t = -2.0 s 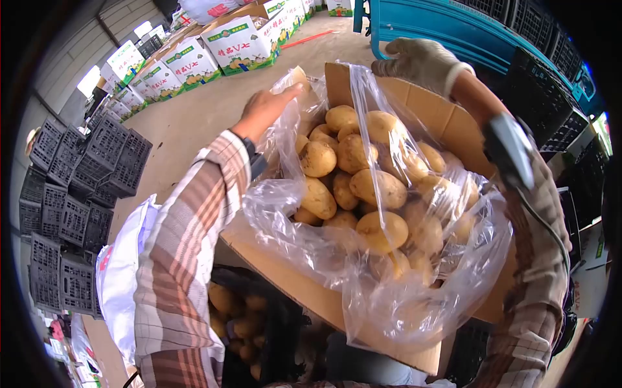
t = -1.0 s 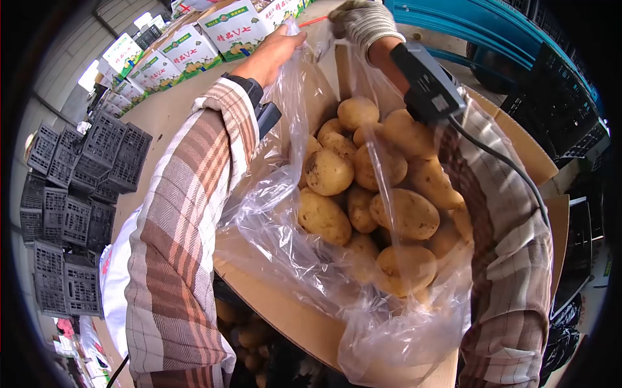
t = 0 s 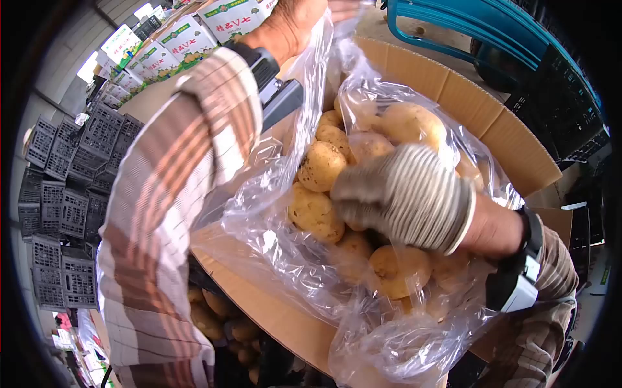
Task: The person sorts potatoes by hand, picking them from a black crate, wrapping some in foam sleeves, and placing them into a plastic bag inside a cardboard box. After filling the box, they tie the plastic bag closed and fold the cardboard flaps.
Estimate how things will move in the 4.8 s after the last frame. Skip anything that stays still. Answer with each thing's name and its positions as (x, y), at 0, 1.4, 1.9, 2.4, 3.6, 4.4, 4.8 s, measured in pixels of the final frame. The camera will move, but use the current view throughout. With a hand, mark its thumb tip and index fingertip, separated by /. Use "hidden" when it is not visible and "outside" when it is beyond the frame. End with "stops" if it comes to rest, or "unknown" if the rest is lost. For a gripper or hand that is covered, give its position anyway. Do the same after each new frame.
clear plastic bag of potatoes: (369, 209) (291, 274) (380, 277) (396, 276) (421, 375) (421, 272) (439, 340)
left hand: outside (216, 351)/(225, 346) (219, 212)/(221, 191) (226, 256)/(225, 203) (450, 347)/(453, 293) (376, 275)/(380, 209) (451, 368)/(517, 317)
right hand: (360, 201)/(348, 186) (285, 315)/(268, 289) (448, 328)/(445, 302) (550, 222)/(550, 149) outside (521, 207)/(520, 187) (368, 361)/(381, 330)

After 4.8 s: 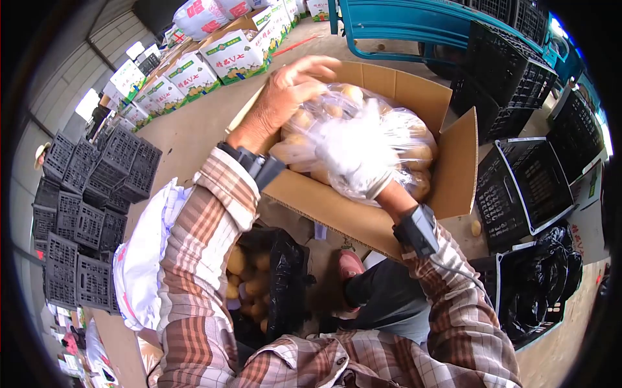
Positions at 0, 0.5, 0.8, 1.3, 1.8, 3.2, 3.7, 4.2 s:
clear plastic bag of potatoes: (355, 141) (368, 143) (347, 134) (351, 136) (348, 130) (349, 138) (356, 133) (353, 133)
left hand: (333, 107)/(345, 88) (343, 108)/(348, 104) (304, 71)/(306, 67) (326, 113)/(335, 81) (293, 77)/(296, 75) (329, 73)/(330, 67) (335, 82)/(338, 74) (305, 90)/(312, 84)
right hand: (322, 150)/(324, 138) (337, 168)/(336, 162) (336, 96)/(336, 97) (324, 118)/(320, 112) (365, 96)/(391, 79) (342, 90)/(342, 89) (363, 75)/(364, 81) (363, 88)/(364, 90)

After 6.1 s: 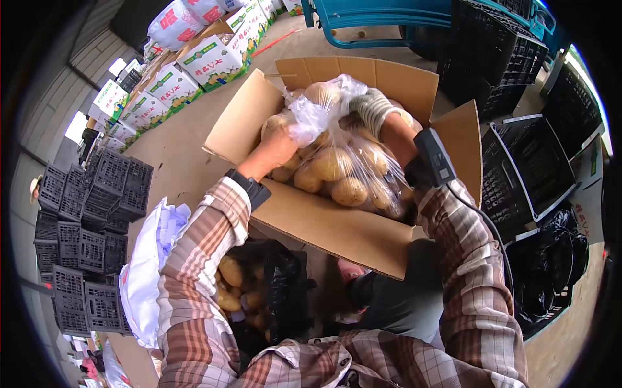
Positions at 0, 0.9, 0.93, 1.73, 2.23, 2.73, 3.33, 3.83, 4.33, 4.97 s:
clear plastic bag of potatoes: (340, 145) (345, 148) (346, 148) (346, 150) (348, 153) (332, 133) stops
left hand: (307, 136)/(305, 136) (335, 133)/(346, 124) (333, 133)/(345, 123) (333, 139)/(339, 117) (318, 119)/(321, 102) (278, 307)/(260, 290) (279, 314)/(270, 309) (199, 357)/(194, 349) (216, 339)/(215, 331) (217, 324)/(207, 314)
right hand: (345, 104)/(340, 104) (340, 131)/(343, 135) (341, 130)/(345, 134) (337, 130)/(338, 130) (336, 137)/(336, 134) (365, 130)/(353, 117) (389, 284)/(391, 274) (371, 270)/(375, 253) (322, 230)/(314, 226) (299, 250)/(294, 238)

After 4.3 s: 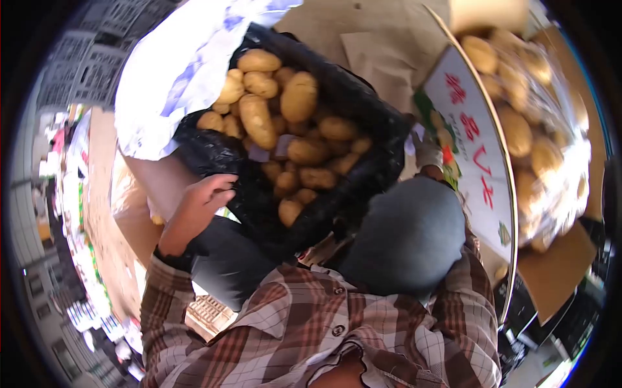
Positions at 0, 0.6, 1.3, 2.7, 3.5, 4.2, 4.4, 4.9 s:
yellow potato: hidden hidden hidden (177, 169) (112, 229) hidden hidden hidden
white foam net sleeve: hidden hidden (180, 173) (175, 153) (111, 219) hidden hidden hidden
left hand: (229, 194)/(232, 179) (274, 203)/(268, 174) (173, 193)/(176, 187) (171, 177)/(173, 153) (121, 226)/(111, 215) (183, 97)/(186, 96) (193, 61)/(190, 63) (197, 77)/(207, 64)
right hand: (421, 147)/(416, 135) (470, 198)/(475, 179) (248, 113)/(252, 100) (213, 119)/(203, 132) (280, 208)/(281, 196) (297, 164)/(292, 144) (297, 164)/(293, 143) (284, 156)/(283, 139)

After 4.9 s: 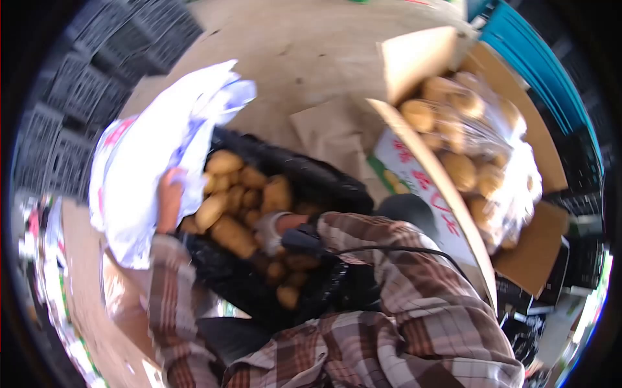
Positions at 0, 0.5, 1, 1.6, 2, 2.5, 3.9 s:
large oblong potato: hidden (269, 288) (266, 267) (241, 311) (192, 312) hidden hidden
white foam net sleeve: hidden (224, 237) (230, 259) (272, 292) (192, 315) hidden hidden
left hand: (176, 185)/(182, 172) (215, 236)/(209, 228) (218, 274)/(225, 253) (218, 316)/(239, 296) (188, 324)/(175, 301) (156, 305)/(154, 295) (159, 199)/(159, 200)
right hand: (272, 250)/(265, 234) (271, 278)/(251, 249) (279, 260)/(259, 228) (255, 270)/(242, 261) (234, 349)/(232, 343) (260, 226)/(261, 221) (226, 212)/(214, 198)

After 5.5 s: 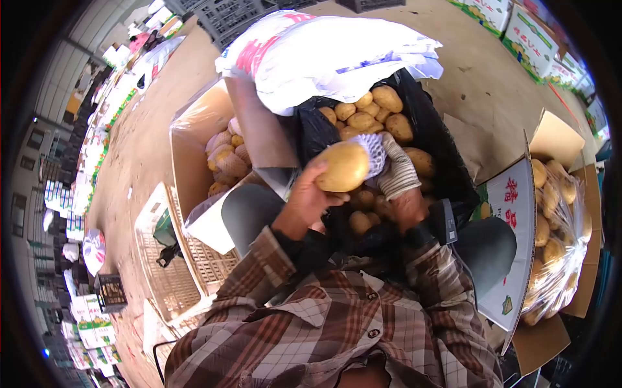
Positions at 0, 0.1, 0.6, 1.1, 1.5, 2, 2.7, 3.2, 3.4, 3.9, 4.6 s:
smooth oval potato: (341, 166) (322, 159) hidden hidden hidden hidden hidden hidden hidden hidden hidden
white foam net sleeve: (370, 155) (342, 143) hidden hidden hidden hidden hidden hidden hidden hidden hidden
small yellow potato: hidden hidden hidden hidden hidden hidden (365, 147) (318, 156) (230, 125) hidden hidden
white foam net sleeve: hidden hidden hidden hidden hidden (351, 73) (349, 131) (340, 149) (240, 115) hidden hidden
left hand: (323, 163)/(337, 156) (321, 159)/(316, 144) (256, 104)/(260, 95) (324, 69)/(330, 64) (312, 72)/(308, 65) (331, 74)/(326, 71) (350, 142)/(353, 133) (318, 155)/(314, 143) (233, 122)/(230, 114) (342, 91)/(349, 82) (345, 67)/(349, 67)
right hand: (386, 138)/(375, 133) (355, 154)/(356, 147) (368, 132)/(374, 128) (357, 110)/(355, 99) (368, 118)/(372, 113) (364, 152)/(369, 143) (364, 138)/(379, 124) (354, 147)/(349, 145) (308, 190)/(309, 184) (382, 100)/(384, 84) (394, 109)/(402, 92)

